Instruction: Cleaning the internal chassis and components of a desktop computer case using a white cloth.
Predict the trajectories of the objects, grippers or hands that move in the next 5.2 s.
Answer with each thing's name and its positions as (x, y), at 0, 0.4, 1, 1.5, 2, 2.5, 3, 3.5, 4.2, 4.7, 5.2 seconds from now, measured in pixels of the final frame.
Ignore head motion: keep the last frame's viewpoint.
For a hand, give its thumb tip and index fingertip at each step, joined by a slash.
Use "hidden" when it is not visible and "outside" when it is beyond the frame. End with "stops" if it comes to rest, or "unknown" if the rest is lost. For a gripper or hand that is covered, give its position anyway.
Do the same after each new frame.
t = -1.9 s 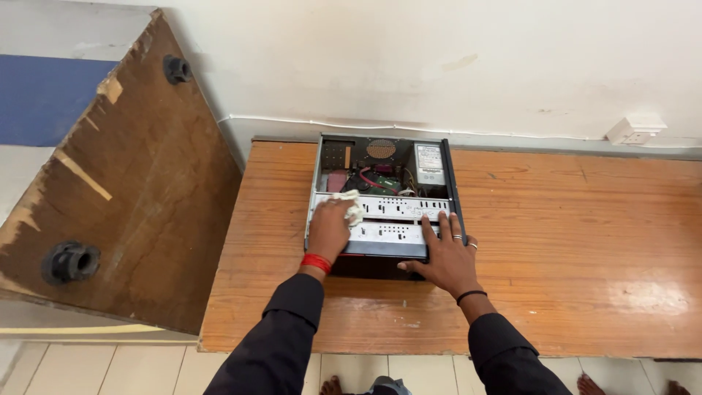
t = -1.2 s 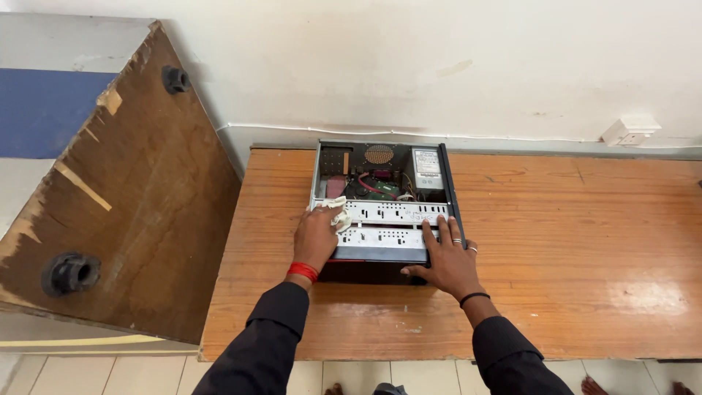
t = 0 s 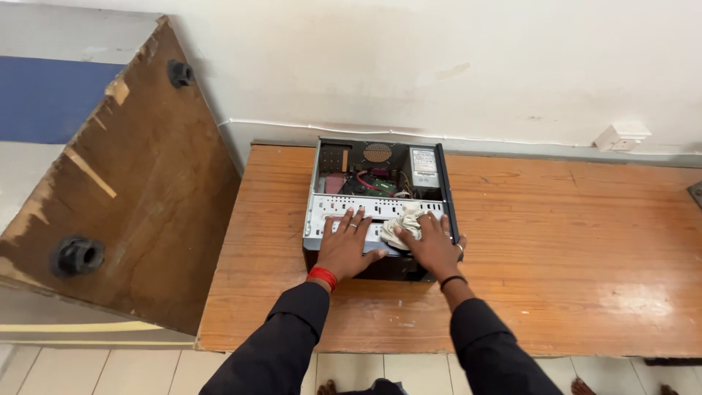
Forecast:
white cloth: (401, 226) (431, 222) (411, 231) (391, 231) (434, 228) (366, 227) (342, 211) (355, 205) (372, 214) (409, 223) (363, 219)
left hand: (385, 252)/(367, 216) (386, 252)/(370, 217) (386, 253)/(372, 218) (385, 264)/(372, 218) (385, 259)/(370, 214) (363, 245)/(364, 199) (346, 220)/(337, 199) (362, 218)/(353, 192) (364, 221)/(367, 204) (413, 230)/(409, 218) (356, 226)/(363, 212)
right hand: (393, 232)/(413, 229) (426, 231)/(439, 206) (422, 246)/(407, 226) (404, 244)/(391, 220) (438, 246)/(430, 222) (367, 246)/(377, 197) (405, 261)/(420, 228) (402, 257)/(420, 226) stops

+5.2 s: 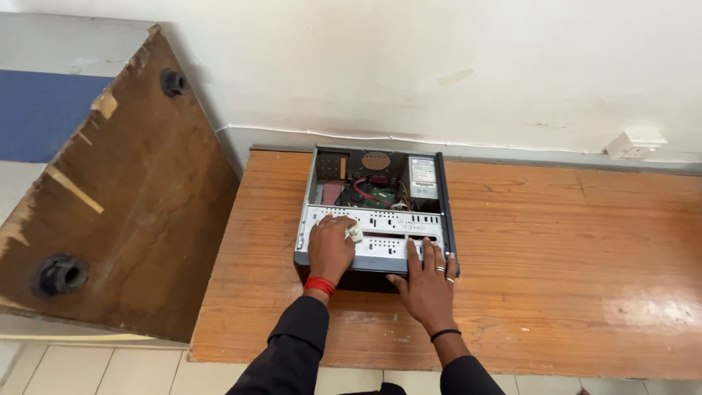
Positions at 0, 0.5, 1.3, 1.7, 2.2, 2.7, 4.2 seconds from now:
white cloth: (354, 233) (429, 240) (374, 241) (421, 237) (337, 218) (412, 240) (413, 237)
left hand: (346, 240)/(354, 225) (422, 241)/(429, 238) (372, 243)/(375, 229) (418, 238)/(426, 230) (333, 228)/(327, 207) (405, 246)/(415, 224) (370, 249)/(365, 224)
right hand: (392, 274)/(412, 241) (395, 276)/(428, 240) (392, 273)/(421, 240) (394, 275)/(424, 241) (392, 271)/(420, 241) (396, 278)/(421, 242) (427, 245)/(424, 233)

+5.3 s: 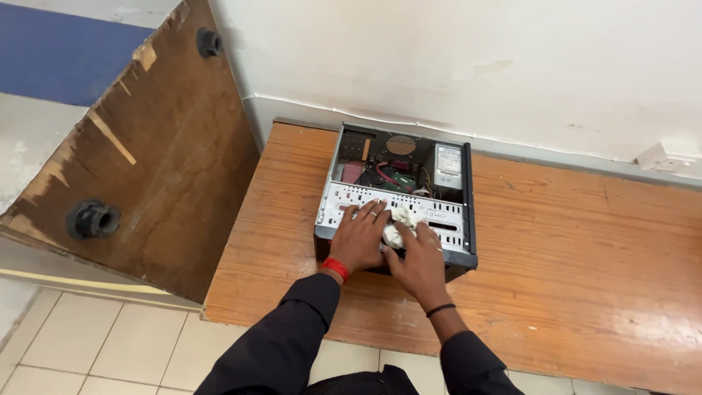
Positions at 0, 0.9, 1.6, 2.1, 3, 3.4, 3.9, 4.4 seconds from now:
white cloth: (398, 227) (403, 217) (434, 222) (399, 221) (355, 208) (420, 212) (377, 208) (418, 216)
left hand: (393, 256)/(387, 213) (390, 254)/(378, 224) (401, 261)/(381, 222) (385, 243)/(386, 211) (346, 210)/(339, 189) (423, 238)/(420, 209) (342, 205)/(350, 189) (406, 236)/(408, 203)
right hand: (391, 249)/(400, 223) (392, 238)/(400, 221) (418, 231)/(436, 225) (387, 238)/(401, 214) (394, 266)/(419, 213) (398, 258)/(426, 209) (391, 267)/(419, 211) (390, 262)/(421, 205)

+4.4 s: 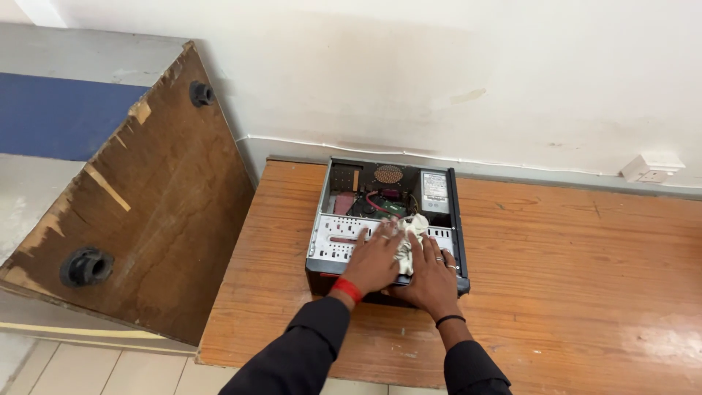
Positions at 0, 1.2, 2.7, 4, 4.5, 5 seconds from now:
white cloth: (409, 239) (438, 245) (423, 203) (448, 201) (442, 189) (442, 202)
left hand: (399, 260)/(399, 227) (389, 258)/(374, 225) (386, 252)/(377, 230) (384, 252)/(377, 235) stops
right hand: (385, 288)/(411, 228) (441, 263)/(440, 234) (426, 202)/(431, 192) (448, 217)/(452, 192) (450, 200)/(439, 187) (450, 208)/(430, 191)

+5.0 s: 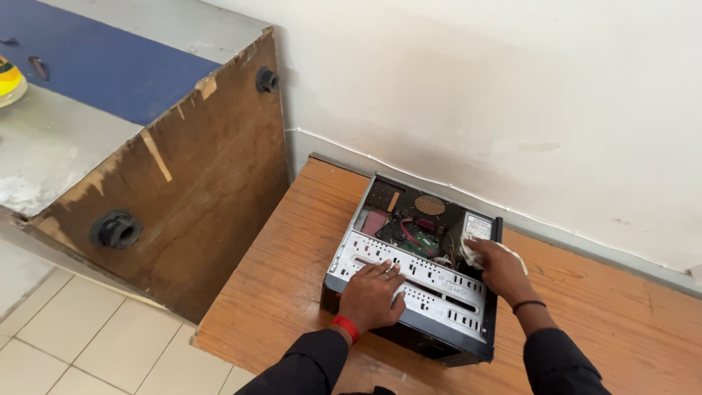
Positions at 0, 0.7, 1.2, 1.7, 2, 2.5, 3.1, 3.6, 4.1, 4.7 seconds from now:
white cloth: (476, 253) (474, 299) (389, 307) (412, 326) (359, 252) (356, 262) (361, 209) (368, 194) (314, 288) (375, 281)
left hand: (400, 294)/(400, 276) (398, 297)/(398, 280) (398, 304)/(406, 265) (413, 333)/(406, 287) (361, 260)/(353, 229) (365, 277)/(349, 252) (359, 217)/(353, 200) (372, 187)/(365, 187) (323, 267)/(329, 271) (374, 291)/(384, 265)
right hand: (483, 263)/(466, 239) (482, 316)/(482, 295) (400, 288)/(404, 274) (422, 298)/(422, 284) (431, 303)/(428, 290) (431, 302)/(429, 290) (430, 305)/(428, 293) stops

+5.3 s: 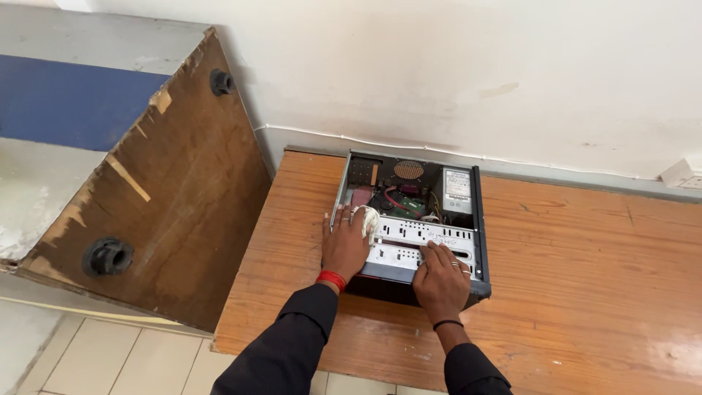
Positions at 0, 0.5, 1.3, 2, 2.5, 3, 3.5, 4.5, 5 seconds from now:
white cloth: (369, 222) (430, 257) (392, 260) (414, 259) (432, 265) (438, 264) (391, 254) (377, 244) (393, 247)
left hand: (368, 231)/(361, 207) (439, 236)/(428, 214) (372, 248)/(372, 226) (379, 252)/(371, 228) (382, 249)/(376, 226) (377, 250)/(374, 224) (372, 251)/(369, 219) (384, 254)/(381, 222) (387, 251)/(393, 241)
right hand: (429, 261)/(424, 249) (419, 267)/(445, 225) (403, 271)/(393, 245) (419, 276)/(420, 250) (434, 288)/(439, 261) (455, 283)/(460, 261) (391, 265)/(393, 252) (391, 232)/(394, 211) (441, 272)/(463, 248)

